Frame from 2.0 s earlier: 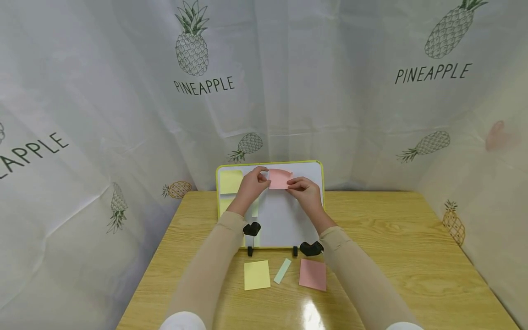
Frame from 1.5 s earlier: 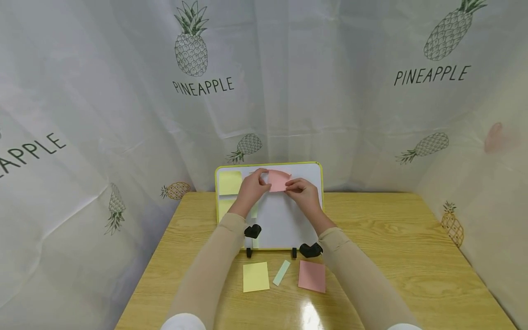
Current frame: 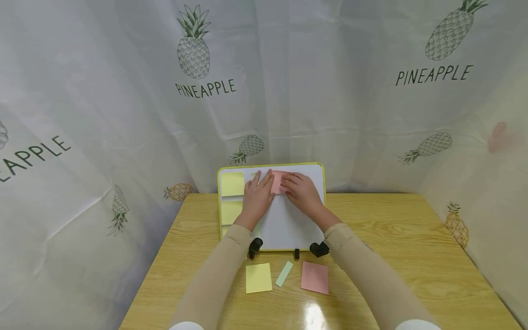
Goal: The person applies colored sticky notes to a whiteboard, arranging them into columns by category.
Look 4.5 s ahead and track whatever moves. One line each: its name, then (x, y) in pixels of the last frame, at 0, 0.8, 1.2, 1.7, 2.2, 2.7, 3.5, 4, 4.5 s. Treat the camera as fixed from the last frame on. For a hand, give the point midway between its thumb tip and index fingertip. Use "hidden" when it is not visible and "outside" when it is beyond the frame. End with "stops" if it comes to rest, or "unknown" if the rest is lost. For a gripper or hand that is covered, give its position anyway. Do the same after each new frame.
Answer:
left hand: (275, 186) (273, 189) (274, 189) (274, 191) (272, 195) (275, 208) (296, 244) (302, 268) (307, 285)
right hand: (285, 188) (277, 190) (285, 190) (292, 190) (299, 193) (306, 209) (309, 256) (313, 278) (314, 293)

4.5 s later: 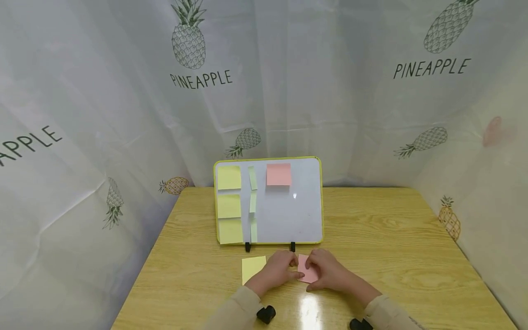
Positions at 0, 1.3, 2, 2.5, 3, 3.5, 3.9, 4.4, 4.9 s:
pink sticky note: (309, 270) (308, 269) (307, 269) (308, 268) (309, 263) (311, 257) (312, 255) (316, 254) (319, 250)
right hand: (309, 285) (310, 280) (313, 286) (316, 282) (318, 268) (322, 261) (327, 259) (332, 256) (335, 251)

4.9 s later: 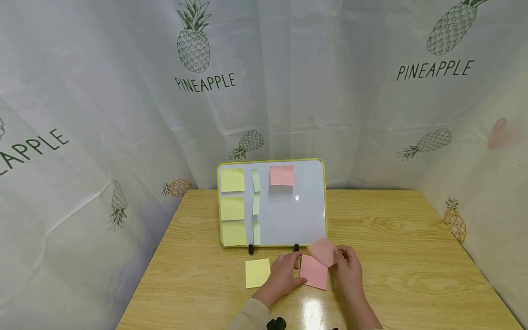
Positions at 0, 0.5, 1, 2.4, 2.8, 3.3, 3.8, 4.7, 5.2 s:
pink sticky note: (323, 252) (324, 246) (327, 231) (284, 200) (283, 200) (283, 202) (282, 203) (279, 203) (278, 204)
left hand: (308, 271) (307, 270) (309, 271) (272, 210) (274, 205) stops
right hand: (339, 253) (341, 246) (342, 235) (293, 211) (291, 211) (290, 212) (289, 214) (282, 210) (280, 213)

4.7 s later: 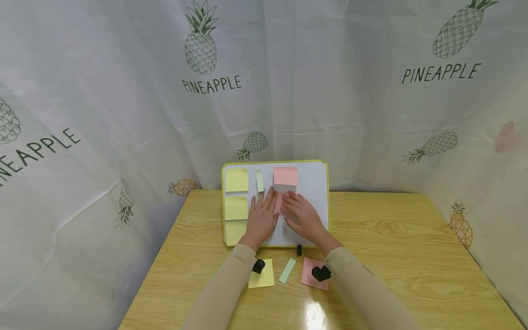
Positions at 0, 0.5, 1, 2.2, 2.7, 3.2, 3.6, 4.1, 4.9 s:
right hand: (285, 211) (283, 213) (288, 215) (290, 216) (291, 217) (295, 222) (301, 233) (311, 261) (316, 285)

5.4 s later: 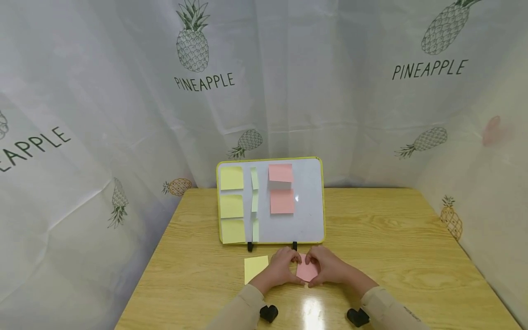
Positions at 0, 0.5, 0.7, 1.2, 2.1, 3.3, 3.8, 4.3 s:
pink sticky note: (308, 269) (308, 269) (308, 268) (306, 267) (310, 262) (316, 255) (319, 251) (321, 245)
right hand: (310, 280) (311, 279) (311, 278) (315, 282) (318, 268) (329, 257) (332, 254) (334, 245)

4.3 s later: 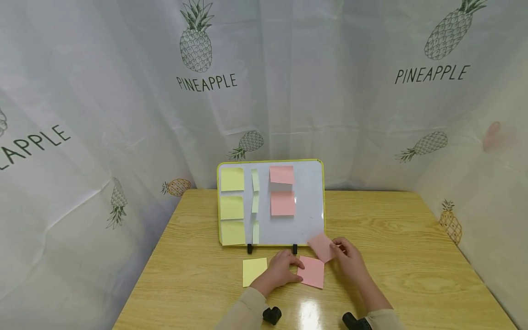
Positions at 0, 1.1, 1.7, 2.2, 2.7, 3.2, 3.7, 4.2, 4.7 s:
pink sticky note: (322, 247) (312, 240) (313, 243) (305, 239) (293, 236) (284, 233) stops
left hand: (306, 280) (307, 280) (307, 280) (304, 281) (288, 264) (274, 243) (274, 236) (276, 239) unknown
right hand: (334, 248) (325, 247) (326, 246) (321, 242) (308, 242) (296, 244) (293, 243) stops

